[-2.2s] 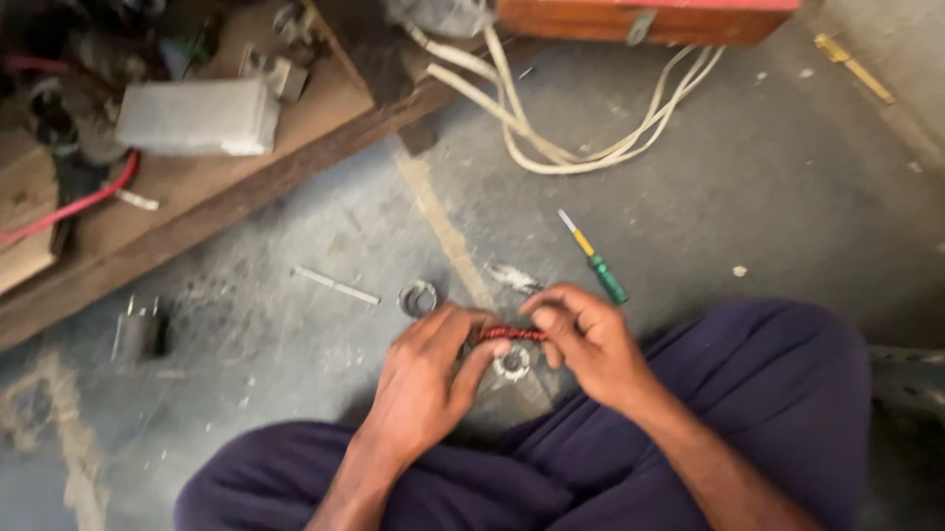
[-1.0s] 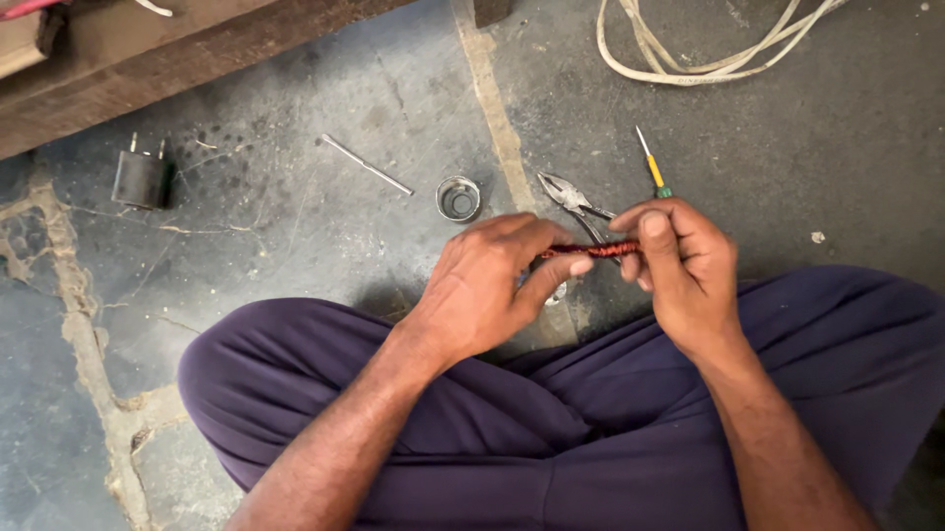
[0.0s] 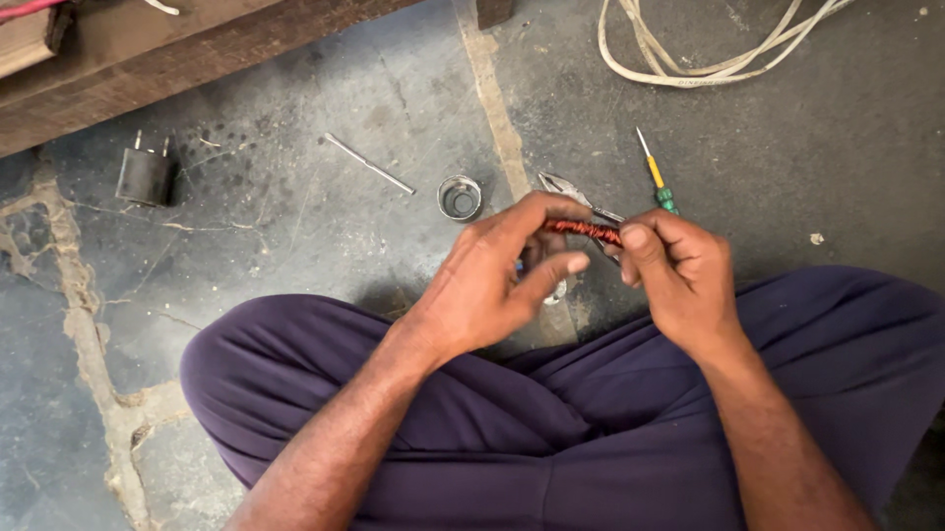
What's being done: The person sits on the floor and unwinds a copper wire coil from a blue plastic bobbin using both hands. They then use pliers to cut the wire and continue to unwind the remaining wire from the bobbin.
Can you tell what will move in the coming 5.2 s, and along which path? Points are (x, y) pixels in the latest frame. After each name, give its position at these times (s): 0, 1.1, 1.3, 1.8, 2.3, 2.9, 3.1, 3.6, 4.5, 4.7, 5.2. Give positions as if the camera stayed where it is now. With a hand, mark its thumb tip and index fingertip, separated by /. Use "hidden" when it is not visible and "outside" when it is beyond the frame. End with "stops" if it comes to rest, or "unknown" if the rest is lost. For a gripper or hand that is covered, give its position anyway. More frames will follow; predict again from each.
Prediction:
twisted copper wire bundle: (585, 230) (585, 230) (584, 237) (589, 244) (583, 259) (561, 268) (562, 268) (587, 248) (575, 253) (594, 253) (586, 230)
left hand: (581, 260)/(574, 219) (563, 250)/(549, 218) (568, 244)/(561, 218) (573, 264)/(576, 223) (574, 264)/(529, 251) (571, 256)/(525, 256) (569, 250)/(525, 248) (573, 259)/(540, 254) (595, 282)/(560, 248) (583, 282)/(575, 252) (583, 278)/(564, 232)
right hand: (622, 230)/(612, 244) (613, 239)/(609, 238) (623, 230)/(606, 247) (637, 231)/(615, 257) (595, 260)/(591, 251) (588, 279)/(592, 243) (574, 295)/(582, 253) (628, 233)/(603, 223) (631, 229)/(618, 243) (642, 208)/(614, 232) (623, 209)/(607, 232)

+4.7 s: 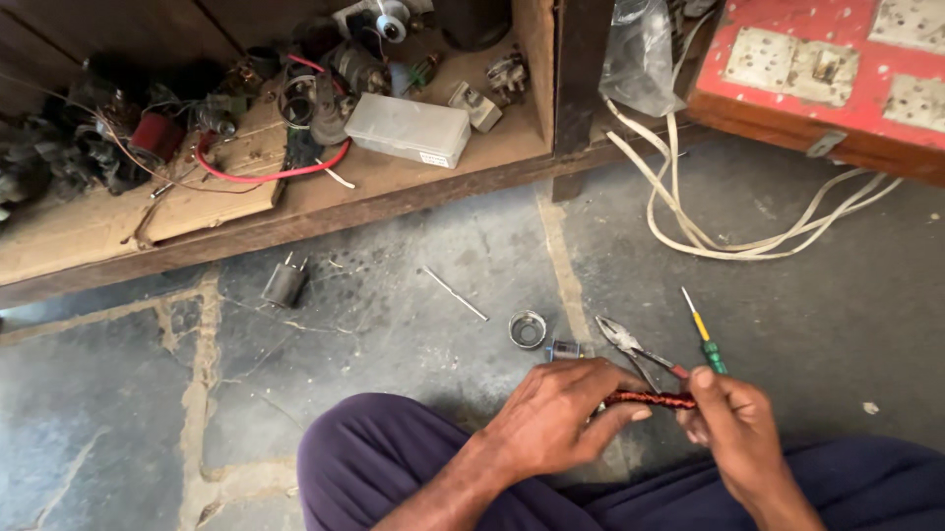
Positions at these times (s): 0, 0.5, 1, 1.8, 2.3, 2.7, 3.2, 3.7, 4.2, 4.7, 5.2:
twisted copper wire bundle: (653, 400) (646, 381) (614, 381) (639, 389) (643, 393) (640, 398) (639, 392) (632, 396) (636, 392) (630, 411) (642, 394)
left hand: (644, 413)/(637, 390) (643, 410)/(628, 373) (634, 403)/(606, 378) (640, 407)/(613, 393) (650, 413)/(632, 389) (642, 427)/(630, 386) (639, 423)/(617, 385) (645, 424)/(621, 392) (642, 418)/(621, 389) (645, 438)/(631, 395) (627, 420)/(613, 401)
right hand: (696, 372)/(671, 389) (679, 370)/(665, 390) (648, 375)/(640, 386) (671, 376)/(652, 376) (670, 377)/(657, 378) (673, 372)/(662, 391) (667, 377)/(656, 380) (656, 381)/(654, 391) (661, 384)/(656, 386) (659, 382)/(661, 404) (664, 390)/(653, 376)

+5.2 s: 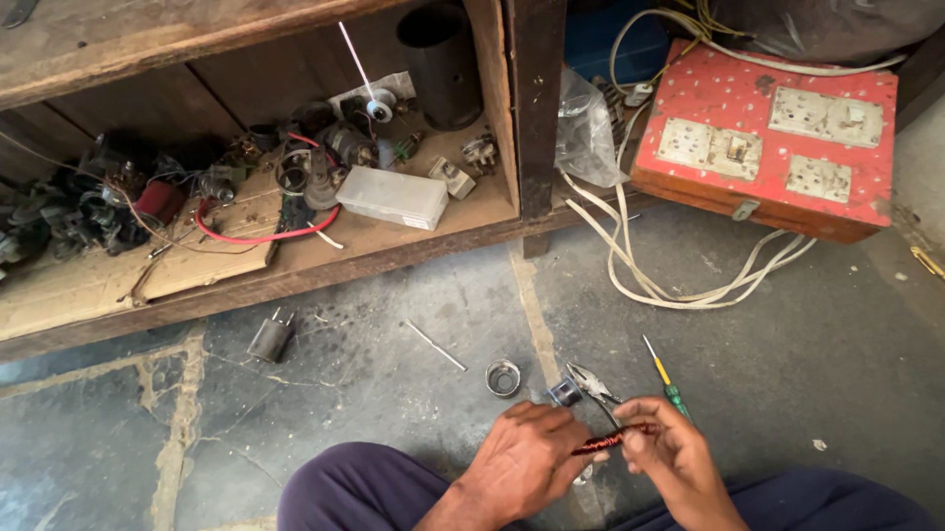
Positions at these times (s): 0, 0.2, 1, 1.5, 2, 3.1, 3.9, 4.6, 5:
left hand: (594, 464)/(580, 446) (601, 463)/(584, 433) (597, 450)/(578, 439) (602, 447)/(576, 443) (599, 451)/(575, 440) (599, 451)/(570, 444) (605, 461)/(595, 418) (606, 472)/(590, 438) (607, 459)/(575, 454)

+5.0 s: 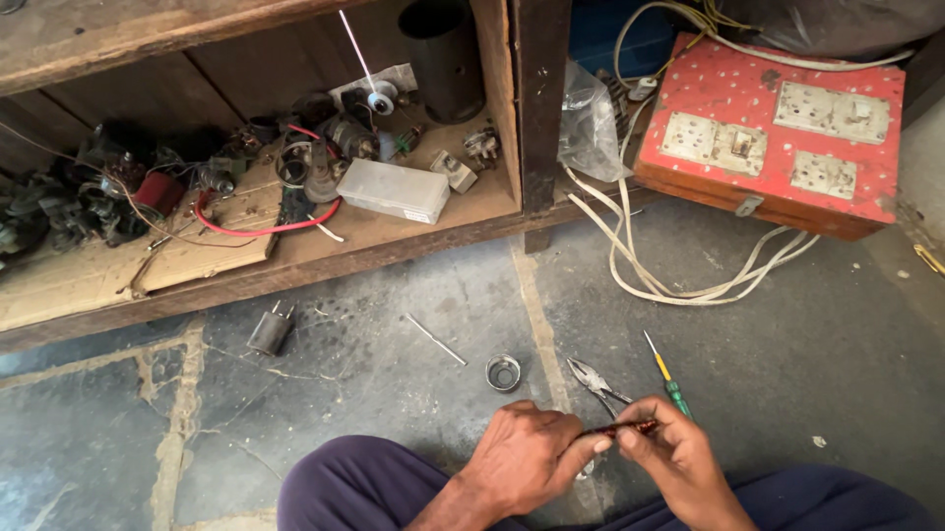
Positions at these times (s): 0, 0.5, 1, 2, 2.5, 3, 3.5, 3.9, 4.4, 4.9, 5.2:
twisted copper wire bundle: (617, 428) (608, 434) (603, 428) (609, 417) (612, 407) (607, 416) (614, 417) (608, 422) (606, 414) (616, 439) (614, 434)
left hand: (606, 451)/(574, 445) (596, 431)/(580, 424) (593, 438)/(586, 418) (593, 435)/(587, 416) (592, 439)/(586, 394) (569, 429)/(570, 399) (574, 415)/(573, 436) (585, 419)/(595, 453) (601, 444)/(588, 426) (600, 442)/(620, 438) (608, 458)/(604, 450)
right hand: (627, 433)/(623, 426) (627, 435)/(614, 439) (639, 416)/(625, 446) (624, 430)/(614, 414) (601, 425)/(603, 408) (590, 441)/(594, 411) (603, 430)/(594, 410) (613, 441)/(601, 434) (613, 440)/(606, 427) (616, 454)/(605, 434) (622, 444)/(615, 424)

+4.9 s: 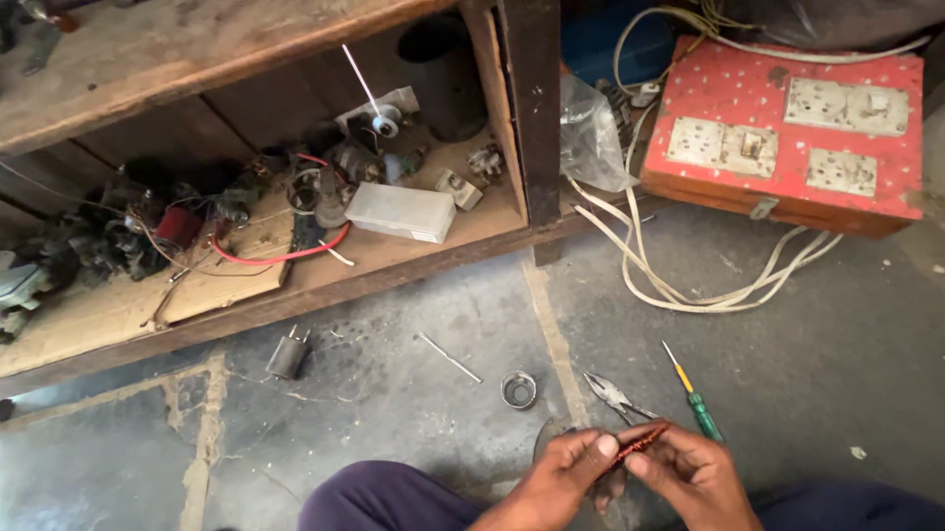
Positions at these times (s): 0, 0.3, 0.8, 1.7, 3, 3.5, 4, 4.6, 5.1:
twisted copper wire bundle: (635, 445) (634, 441) (642, 442) (650, 458) (704, 439) (737, 470) stops
blue plastic bobbin: hidden hidden hidden (574, 449) (574, 449) (574, 449) (574, 449) (585, 425) (595, 405)
round metal cup: (518, 389) (518, 389) (518, 389) (518, 389) (530, 404) (535, 374) (539, 381) (558, 420) hidden
left hand: (619, 450)/(640, 445) (628, 465)/(625, 457) (617, 463)/(615, 452) (618, 451)/(635, 500) (522, 421)/(525, 383) (560, 391)/(537, 356) (546, 398)/(527, 357) (555, 440)/(544, 397) (558, 477)/(571, 425)
right hand: (639, 461)/(627, 441) (646, 451)/(638, 431) (649, 454)/(637, 439) (657, 472)/(648, 456) (700, 450)/(736, 441) (660, 479)/(654, 418) (652, 470)/(653, 409) (587, 450)/(586, 422) (624, 420)/(595, 405)

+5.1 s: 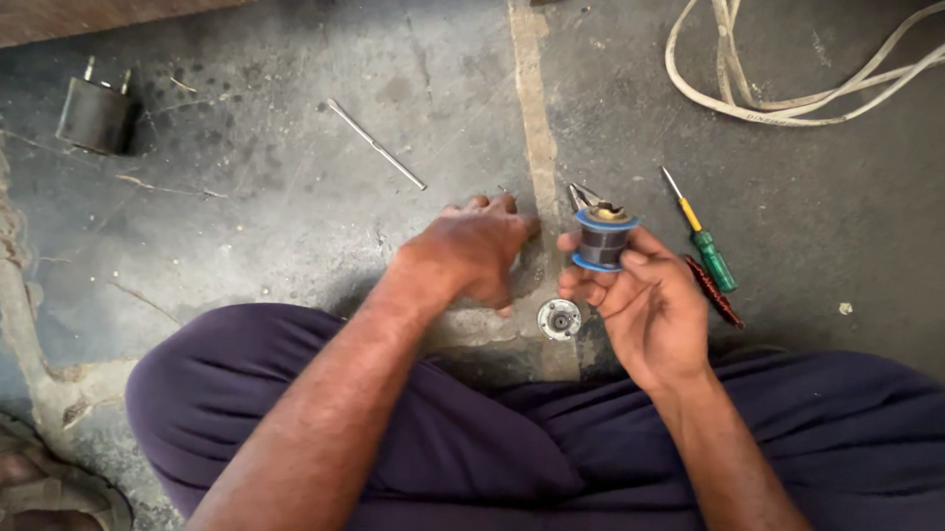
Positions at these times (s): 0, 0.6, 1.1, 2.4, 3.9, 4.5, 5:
blue plastic bobbin: (602, 239) (581, 229) (575, 238) (591, 232) (601, 214) stops
left hand: (509, 299)/(535, 231) (582, 282)/(626, 189) (578, 277)/(609, 197) (587, 275)/(638, 183) (570, 251)/(603, 154) (589, 232)/(623, 162) (593, 240)/(627, 165)
right hand: (633, 257)/(589, 223) (613, 243)/(587, 219) (603, 244)/(598, 228) (620, 241)/(612, 216) (596, 246)/(623, 199) (584, 251)/(623, 199) (589, 251)/(625, 199)

